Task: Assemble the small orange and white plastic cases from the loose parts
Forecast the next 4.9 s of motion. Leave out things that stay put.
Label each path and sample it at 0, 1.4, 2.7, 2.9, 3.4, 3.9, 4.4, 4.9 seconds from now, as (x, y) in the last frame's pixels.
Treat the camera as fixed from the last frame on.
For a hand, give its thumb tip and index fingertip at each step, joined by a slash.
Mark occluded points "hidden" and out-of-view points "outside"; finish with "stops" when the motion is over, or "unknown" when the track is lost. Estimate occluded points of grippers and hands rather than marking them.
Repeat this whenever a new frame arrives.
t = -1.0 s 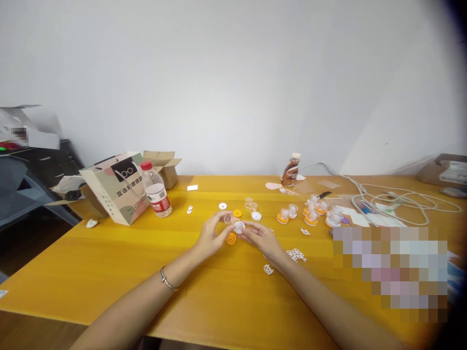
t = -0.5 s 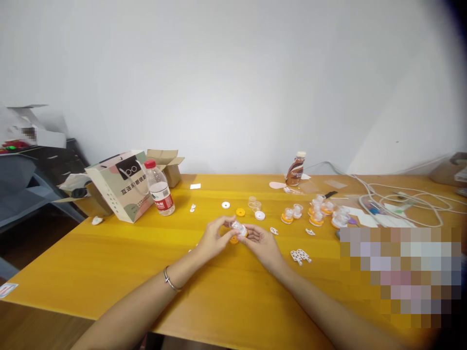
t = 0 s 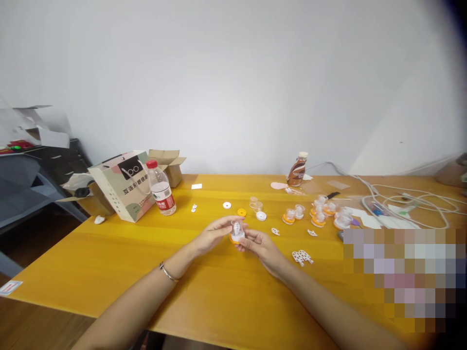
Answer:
orange and white case with figure: (237, 236) (243, 240) (307, 199) (340, 206) (323, 209) (310, 208) stops
clear plastic dome: (237, 228) (234, 235) (300, 197) (335, 204) (321, 204) (315, 205) (308, 206) (308, 206)
small white plastic button: (193, 210) (193, 210) (193, 210) (193, 210) (193, 210) (194, 209) (194, 208) (222, 234)
left hand: (234, 228)/(243, 219) (236, 241)/(240, 227) (236, 233)/(239, 218) (228, 224)/(231, 212) (223, 218)/(228, 211) (198, 200)/(201, 203) (193, 209)/(195, 209) (222, 233)/(222, 233)
right hand: (240, 239)/(234, 236) (239, 245)/(235, 240) (295, 201)/(302, 195) (328, 204)/(342, 203) (319, 220)/(325, 214) (306, 204)/(317, 200) (277, 214)/(282, 217) (272, 218)/(275, 222)

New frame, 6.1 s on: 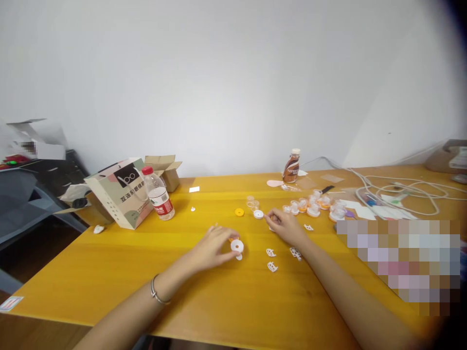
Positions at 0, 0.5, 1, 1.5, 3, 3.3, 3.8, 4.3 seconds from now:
white plastic disc: (237, 247) (238, 257) (238, 256) (236, 253) (239, 253) (238, 252) (252, 217) (253, 217)
left hand: (238, 255)/(240, 240) (214, 228)/(215, 228) (216, 226)/(217, 228) (220, 231)/(220, 232) (235, 253)/(235, 254) (235, 251)/(235, 252) (223, 230)/(226, 229) (217, 228)/(221, 226)
right hand: (267, 217)/(269, 222) (256, 226)/(259, 231) (242, 264)/(240, 253) (239, 259)/(238, 253) (238, 258)/(237, 255) (236, 258)/(236, 254) (251, 221)/(252, 212) (252, 222)/(252, 211)

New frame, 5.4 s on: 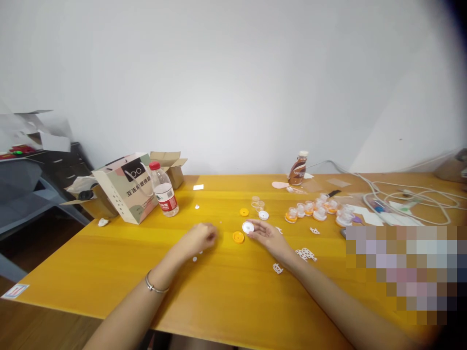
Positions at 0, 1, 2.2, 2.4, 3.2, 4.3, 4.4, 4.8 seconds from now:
white plastic disc: (247, 227) (244, 233) (241, 242) (240, 243) (239, 248) (252, 225) (253, 225) (248, 229)
orange plastic disc: (238, 236) (238, 236) (238, 236) (238, 236) (238, 236) (238, 239) (236, 239) (234, 226)
left hand: (213, 237)/(216, 240) (203, 251)/(201, 249) (236, 234)/(237, 235) (238, 238)/(238, 236) (240, 243)/(240, 245) (239, 245)/(244, 240) (239, 246)/(243, 238) (232, 227)/(237, 219)
right hand: (249, 233)/(246, 221) (248, 238)/(243, 227) (243, 249)/(238, 236) (243, 250)/(238, 237) (242, 253)/(241, 236) (252, 229)/(253, 218) (252, 230)/(253, 219) (248, 235)/(248, 223)

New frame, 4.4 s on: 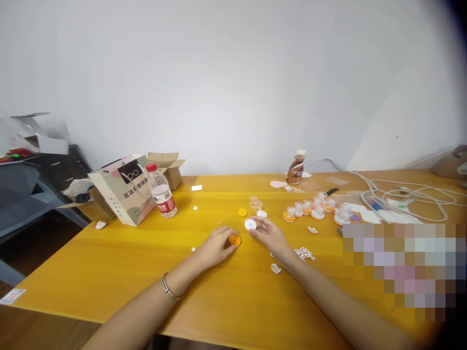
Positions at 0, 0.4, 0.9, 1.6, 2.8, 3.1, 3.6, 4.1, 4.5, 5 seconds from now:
white plastic disc: (250, 225) (246, 229) (245, 232) (243, 236) hidden hidden hidden hidden hidden hidden
orange plastic disc: (234, 239) (231, 227) (239, 230) (239, 234) (230, 245) stops
white cat-shaped piece: (276, 229) (276, 229) (276, 229) (276, 229) (276, 229) (276, 229) (242, 220) stops
white cat-shaped piece: (276, 268) (276, 268) (276, 268) (276, 268) (276, 268) (276, 268) (276, 268) (243, 271) (245, 251) (246, 228)
white cat-shaped piece: (312, 229) (312, 229) (312, 229) (312, 229) hidden hidden hidden (254, 222) (260, 223) (250, 230)
left hand: (237, 246)/(241, 238) (229, 227)/(235, 219) (239, 236)/(238, 223) (239, 239)/(243, 228) (231, 252)/(236, 246) (231, 251)/(237, 244) (235, 254)/(237, 243) (247, 281)/(252, 275) (245, 252)/(250, 252) (243, 229)/(246, 223)
right hand: (250, 230)/(250, 219) (245, 235)/(246, 223) (242, 238)/(244, 229) (239, 242)/(241, 229) (291, 233)/(297, 211) (283, 248)/(289, 227) (242, 231)/(240, 218) (254, 222)/(253, 218) (260, 217)/(261, 218) (249, 230)/(249, 234)

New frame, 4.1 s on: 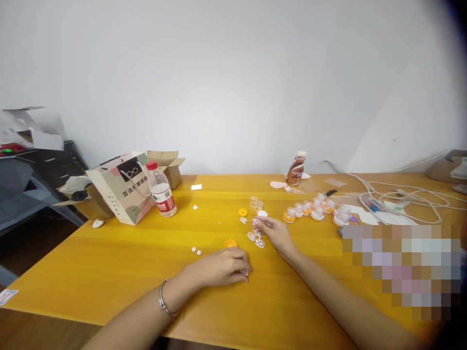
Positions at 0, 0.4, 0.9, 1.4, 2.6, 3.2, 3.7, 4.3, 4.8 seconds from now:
white cat-shaped piece: (244, 271) (247, 251) (247, 228) hidden (243, 234) (243, 234) (244, 235) hidden hidden
white cat figure: hidden hidden hidden hidden hidden hidden hidden (255, 224) (247, 228)
left hand: (249, 282)/(254, 276) (248, 253)/(252, 252) (245, 229)/(247, 223) (260, 235)/(263, 235) (245, 238)/(247, 225) (245, 239)/(248, 233) (245, 239)/(248, 233) (249, 236)/(250, 224) (246, 232)/(249, 223)
right hand: (255, 222)/(254, 218) (262, 218)/(262, 218) (251, 230)/(251, 235) (264, 228)/(265, 232) (249, 238)/(245, 237) (251, 235)/(248, 233) (250, 234)/(248, 231) (256, 224)/(258, 220) (254, 226)/(248, 219)

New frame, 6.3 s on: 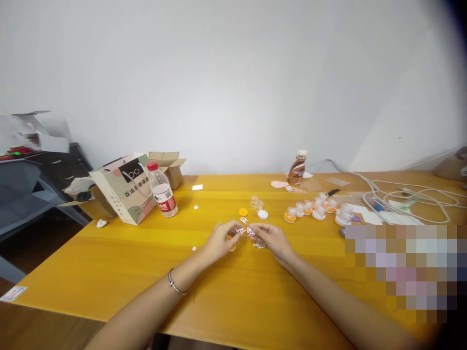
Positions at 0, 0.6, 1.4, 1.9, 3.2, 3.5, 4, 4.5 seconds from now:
orange plastic disc: (232, 248) hidden hidden hidden (236, 248) (238, 247) (243, 234) (243, 236)
white cat figure: (249, 230) (245, 233) (244, 233) (244, 233) (237, 244) (238, 243) (242, 230) (240, 233)
clear plastic dome: (260, 205) (260, 205) (260, 205) (260, 205) (260, 205) (261, 206) (236, 211) (236, 232)
left hand: (242, 234)/(246, 230) (243, 235)/(250, 227) (244, 237)/(251, 229) (247, 236)/(250, 229) (241, 236)/(242, 234) (255, 205)/(267, 201) (238, 211)/(241, 204) (240, 232)/(241, 229)
right hand: (251, 227)/(249, 226) (250, 229)/(243, 227) (250, 231)/(249, 225) (249, 232)/(250, 223) (237, 250)/(235, 237) (240, 253)/(238, 243) (241, 240)/(242, 229) (242, 240)/(240, 229)

